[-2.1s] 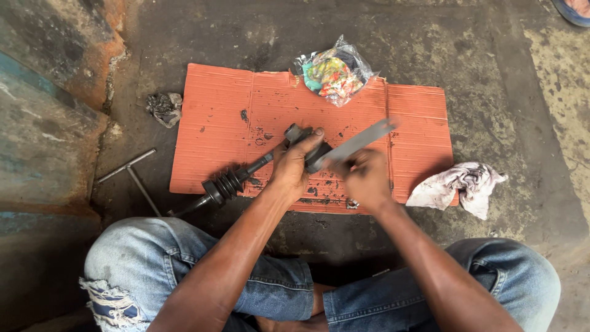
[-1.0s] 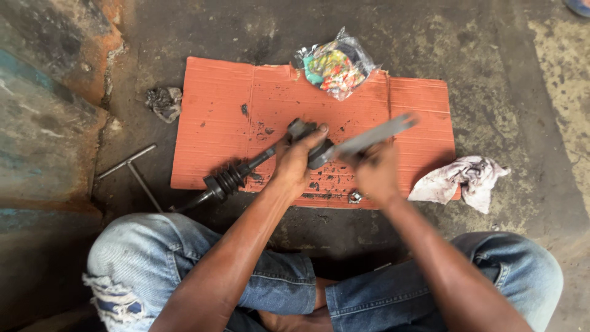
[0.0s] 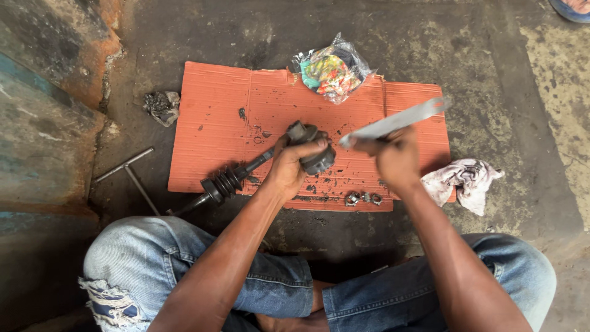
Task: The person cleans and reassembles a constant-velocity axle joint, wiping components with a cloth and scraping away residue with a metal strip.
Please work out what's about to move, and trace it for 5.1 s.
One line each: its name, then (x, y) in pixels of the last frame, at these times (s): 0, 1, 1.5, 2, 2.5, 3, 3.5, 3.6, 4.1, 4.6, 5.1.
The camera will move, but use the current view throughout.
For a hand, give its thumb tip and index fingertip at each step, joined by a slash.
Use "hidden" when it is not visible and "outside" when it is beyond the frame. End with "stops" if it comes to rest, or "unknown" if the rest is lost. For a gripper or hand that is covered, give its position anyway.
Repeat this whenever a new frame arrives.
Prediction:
flat metal strip: (393, 123) (354, 131) (368, 126) (349, 135) (366, 120) (368, 122) (362, 126) (358, 132) (356, 128) (366, 120) (361, 120)
left hand: (321, 147)/(316, 131) (329, 146)/(319, 139) (322, 153)/(311, 125) (320, 152)/(313, 132) (319, 149)/(313, 133) (321, 154)/(311, 123) (327, 149)/(317, 136) (323, 145)/(310, 134) (326, 142)/(312, 139) (330, 156)/(305, 124) (330, 144)/(312, 124)
right hand: (352, 144)/(350, 139) (336, 153)/(332, 157) (342, 148)/(337, 150) (328, 157)/(325, 161) (337, 148)/(334, 153) (343, 147)/(340, 150) (338, 149)/(333, 149) (334, 152)/(328, 154) (336, 149)/(328, 151) (344, 145)/(337, 147) (338, 146)/(334, 149)

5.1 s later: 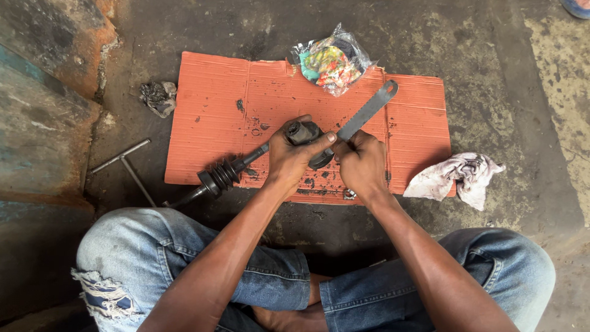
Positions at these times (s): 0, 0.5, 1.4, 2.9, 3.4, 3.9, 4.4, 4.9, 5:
dark greasy CV joint boot: (308, 141) (312, 140) (304, 135) (310, 140) (309, 138) (306, 138) (293, 128) (186, 91) (197, 94)
flat metal strip: (363, 114) (361, 114) (359, 126) (371, 111) (372, 108) (362, 124) (371, 121) (355, 157) (355, 157)
stained white cloth: (456, 177) (456, 177) (456, 177) (456, 177) (456, 177) (456, 177) (456, 177) (454, 191) (457, 194)
left hand: (331, 139)/(313, 118) (321, 153)/(302, 115) (321, 138)/(312, 131) (319, 147)/(315, 128) (316, 145)/(312, 125) (317, 147)/(315, 123) (306, 140)/(296, 111) (208, 105)/(186, 74) (215, 107)/(190, 76)
right hand: (339, 141)/(335, 143) (341, 143)/(338, 146) (332, 144)/(329, 152) (335, 136)/(333, 143) (339, 138)/(335, 148) (334, 145)/(333, 154) (336, 148)/(341, 155) (427, 161)/(457, 142) (433, 164)/(463, 144)

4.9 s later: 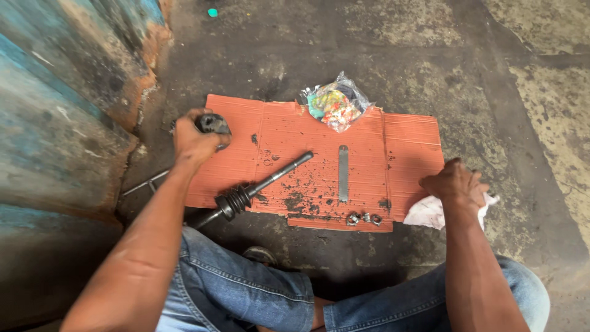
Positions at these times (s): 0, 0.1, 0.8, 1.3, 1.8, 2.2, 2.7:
dark greasy CV joint boot: (213, 127) (221, 130) (230, 138) stops
stained white cloth: (447, 208) (450, 212) (295, 155) (294, 157) (302, 162) (351, 148) (319, 160)
left hand: (229, 139)/(212, 115) (235, 140)/(215, 116) (280, 129)/(310, 138) (273, 112)/(288, 123) (282, 123)/(309, 136) (261, 128)/(329, 110) (263, 128)/(318, 111)
right hand: (423, 184)/(450, 167) (430, 188)/(456, 169) (322, 185)/(311, 137) (309, 200)/(304, 162) (308, 166)/(314, 141) (355, 145)/(354, 123) (330, 160)/(328, 130)

